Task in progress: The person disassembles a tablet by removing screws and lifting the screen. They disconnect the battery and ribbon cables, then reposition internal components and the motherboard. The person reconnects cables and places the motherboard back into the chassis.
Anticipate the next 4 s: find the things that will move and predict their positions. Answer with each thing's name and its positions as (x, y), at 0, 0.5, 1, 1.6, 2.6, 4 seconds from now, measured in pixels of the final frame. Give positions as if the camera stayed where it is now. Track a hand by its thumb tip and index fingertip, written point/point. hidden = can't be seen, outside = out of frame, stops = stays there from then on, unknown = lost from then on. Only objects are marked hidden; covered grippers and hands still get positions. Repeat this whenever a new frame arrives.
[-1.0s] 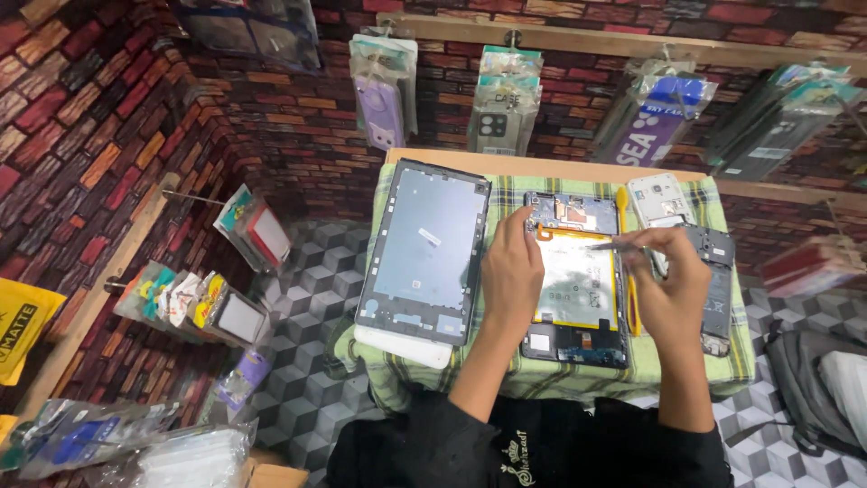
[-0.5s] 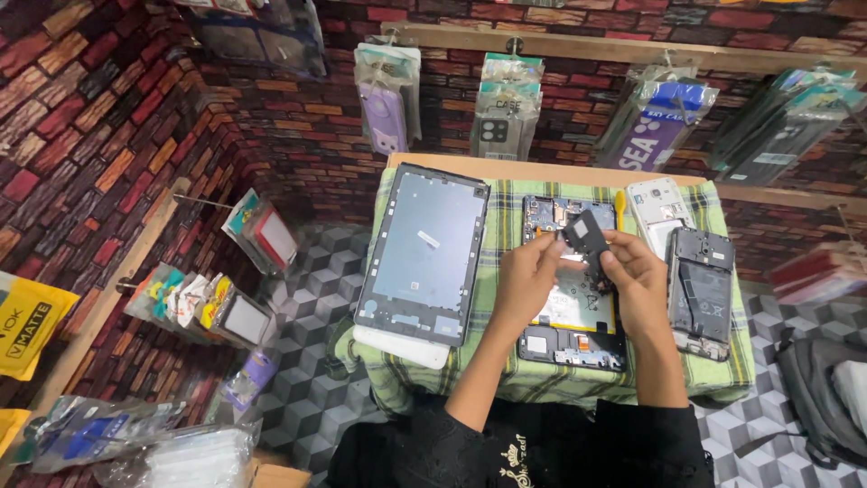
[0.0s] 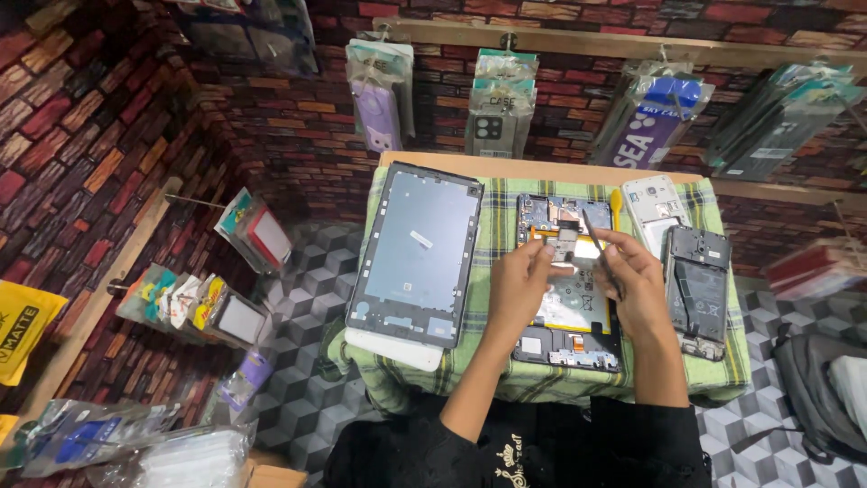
black plastic speaker cover: (601, 253) (622, 242) (640, 318) (591, 358) (563, 358) (553, 354)
small black and silver bracket with thin arm: (565, 244) (446, 222) (432, 238) stops
left hand: (553, 245)/(560, 263) (442, 244)/(446, 224) (518, 313)/(522, 295) (560, 373)/(556, 342) (540, 373)/(539, 330) (543, 372)/(540, 328)
right hand: (604, 239)/(588, 228) (627, 237)/(619, 220) (635, 324)/(694, 279) (599, 356)/(645, 340) (584, 367)/(622, 351) (575, 340)/(560, 328)

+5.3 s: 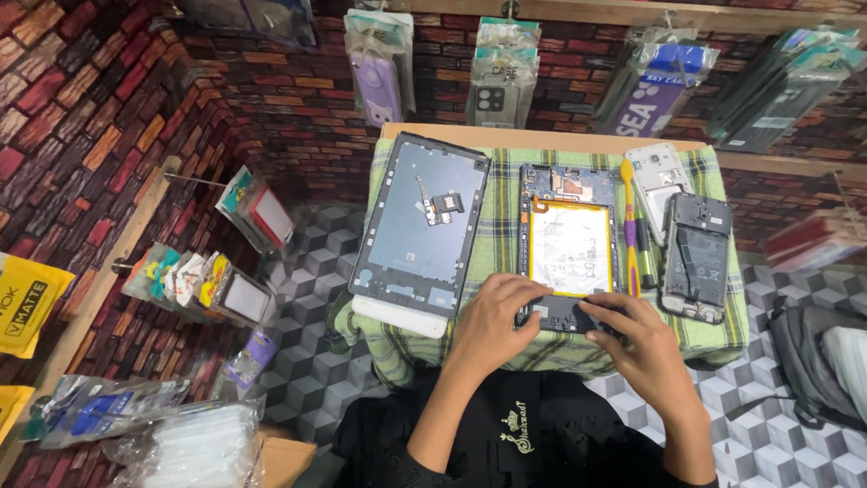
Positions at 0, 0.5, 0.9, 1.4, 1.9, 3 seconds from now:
green and black screwdriver: (645, 249) (645, 249) (645, 249) (645, 249) (637, 246) (703, 291)
left hand: (536, 314)/(545, 292) (535, 311)/(547, 296) (550, 317)/(545, 309) (555, 322)/(550, 310) (556, 322)/(550, 306) (427, 277)/(436, 270)
right hand: (588, 338)/(584, 306) (583, 331)/(577, 305) (584, 328)/(579, 304) (594, 336)/(579, 311) (641, 288)/(636, 260) (717, 292)/(741, 291)

